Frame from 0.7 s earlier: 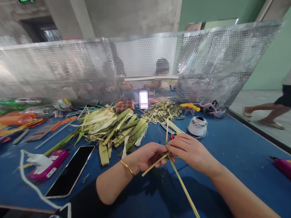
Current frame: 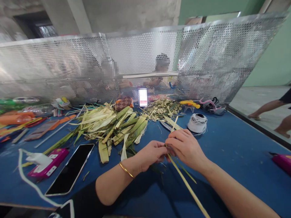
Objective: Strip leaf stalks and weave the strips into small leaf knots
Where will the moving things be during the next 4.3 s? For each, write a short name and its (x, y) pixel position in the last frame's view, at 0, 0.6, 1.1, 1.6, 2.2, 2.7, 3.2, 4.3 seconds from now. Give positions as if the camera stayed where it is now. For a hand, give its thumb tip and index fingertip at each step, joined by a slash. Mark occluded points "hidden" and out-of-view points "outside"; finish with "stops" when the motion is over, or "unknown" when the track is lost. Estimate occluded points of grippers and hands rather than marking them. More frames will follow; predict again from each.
knotted leaf strips: (166, 149) (162, 141) (163, 143) (161, 143) (170, 144) (160, 136) (165, 141) (163, 137)
left hand: (172, 152)/(175, 157) (167, 146)/(173, 146) (169, 142)/(170, 148) (164, 140)/(166, 143) (174, 148)/(172, 146) (163, 134)/(160, 135) (169, 140)/(163, 138) (165, 139)/(160, 138)
right hand: (171, 142)/(167, 146) (169, 140)/(166, 137) (169, 136)/(171, 142) (167, 149)/(161, 152) (170, 137)/(175, 144) (170, 146)/(163, 140) (181, 130)/(178, 129) (173, 144)/(177, 150)

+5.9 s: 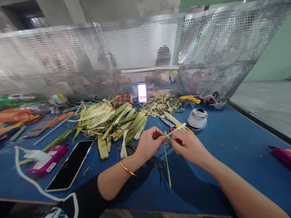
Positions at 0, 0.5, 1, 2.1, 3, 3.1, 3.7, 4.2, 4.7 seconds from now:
knotted leaf strips: (165, 136) (167, 137) (171, 148) (175, 153) (177, 154) (177, 154) (168, 140) (161, 132) (159, 130)
left hand: (167, 137)/(163, 138) (171, 139)/(166, 137) (177, 150)/(174, 154) (179, 155)/(179, 161) (178, 158)/(180, 164) (178, 159)/(181, 164) (174, 144)/(172, 147) (167, 136)/(164, 135) (162, 132)/(163, 131)
right hand: (172, 141)/(180, 147) (170, 139)/(179, 147) (166, 140)/(173, 146) (167, 133)/(171, 137) (183, 120)/(187, 125) (184, 119)/(188, 124) (203, 111)/(203, 112) (161, 150)/(157, 149) (168, 137)/(166, 133)

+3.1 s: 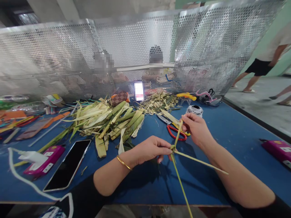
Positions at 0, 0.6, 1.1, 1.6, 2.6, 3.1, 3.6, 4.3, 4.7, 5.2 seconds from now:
knotted leaf strips: (173, 149) (164, 136) (157, 129) (155, 127) (163, 134) (165, 138) (166, 143) (157, 128) (156, 129) (154, 128)
left hand: (174, 154)/(177, 158) (170, 140)/(168, 143) (163, 133)/(160, 132) (158, 129)/(159, 127) (166, 132)/(165, 138) (167, 134)/(168, 142) (171, 146)/(170, 151) (162, 130)/(161, 128) (161, 131)/(160, 130) (158, 127)/(158, 128)
right hand: (179, 115)/(184, 120) (197, 107)/(197, 108) (158, 146)/(153, 146) (164, 133)/(162, 130) (164, 127)/(165, 133) (173, 121)/(175, 131) (161, 132)/(163, 135) (155, 138)/(159, 145) (156, 140)/(160, 148) (162, 133)/(164, 135)

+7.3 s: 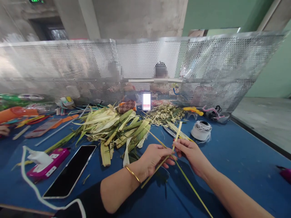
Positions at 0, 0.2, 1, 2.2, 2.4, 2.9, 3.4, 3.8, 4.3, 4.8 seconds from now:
knotted leaf strips: (172, 153) (172, 153) (177, 158) (172, 153) (167, 149) (169, 148) (169, 147) (168, 146) (170, 147) (166, 146)
left hand: (176, 151)/(174, 155) (176, 151)/(174, 157) (177, 156)/(177, 160) (171, 145)/(174, 157) (166, 141)/(169, 150) (171, 143)/(171, 149) (173, 146)/(172, 148) (173, 147)/(171, 148) (174, 148)/(172, 147) (169, 145)/(168, 143)
right hand: (172, 142)/(175, 150) (173, 140)/(179, 151) (176, 142)/(173, 144) (177, 148)/(176, 151) (174, 151)/(171, 155) (174, 150)/(174, 157) (172, 151)/(172, 157) (165, 160)/(161, 161) (171, 143)/(174, 150) (171, 151)/(166, 151)

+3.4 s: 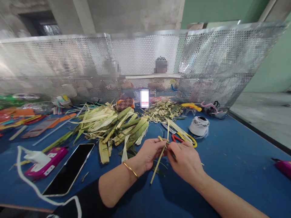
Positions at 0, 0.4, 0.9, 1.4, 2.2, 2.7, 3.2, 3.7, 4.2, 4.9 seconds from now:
knotted leaf strips: (166, 144) (165, 143) (168, 143) (163, 142) (165, 142) (162, 139) (163, 143) (166, 147) (171, 153) (178, 164)
left hand: (170, 142)/(169, 144) (170, 144)/(168, 144) (171, 144)/(170, 143) (167, 141)/(165, 139) (169, 143)/(167, 144) (165, 138)/(165, 138) (165, 142)/(161, 140) (169, 148)/(164, 144) (172, 158)/(174, 162) (181, 173)/(180, 178)
right hand: (169, 148)/(170, 153) (163, 156)/(158, 157) (168, 139)/(172, 146) (168, 147)/(163, 148) (172, 140)/(173, 142) (168, 140)/(168, 147) (173, 138)/(175, 146) (170, 142)/(175, 150) (171, 144)/(175, 151) (181, 130)/(182, 137)

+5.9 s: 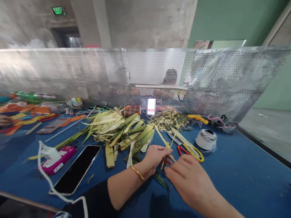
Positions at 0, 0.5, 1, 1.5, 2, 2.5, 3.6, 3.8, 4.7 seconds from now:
knotted leaf strips: (167, 147) (168, 146) (168, 147) (168, 145) (169, 148) (171, 151) (177, 163) (178, 166) (176, 161)
left hand: (174, 149)/(172, 155) (177, 150)/(174, 152) (170, 147)/(172, 149) (171, 142)/(172, 147) (175, 147)/(170, 151) (175, 146)/(173, 153) (184, 164)/(180, 173) (182, 169)/(182, 176) (182, 158)/(175, 163)
right hand: (171, 169)/(166, 169) (172, 165)/(166, 162) (168, 183)/(161, 178) (178, 152)/(177, 150) (178, 155)/(182, 167) (183, 145)/(177, 149) (175, 154)/(178, 163) (175, 153)/(180, 161) (179, 156)/(181, 163)

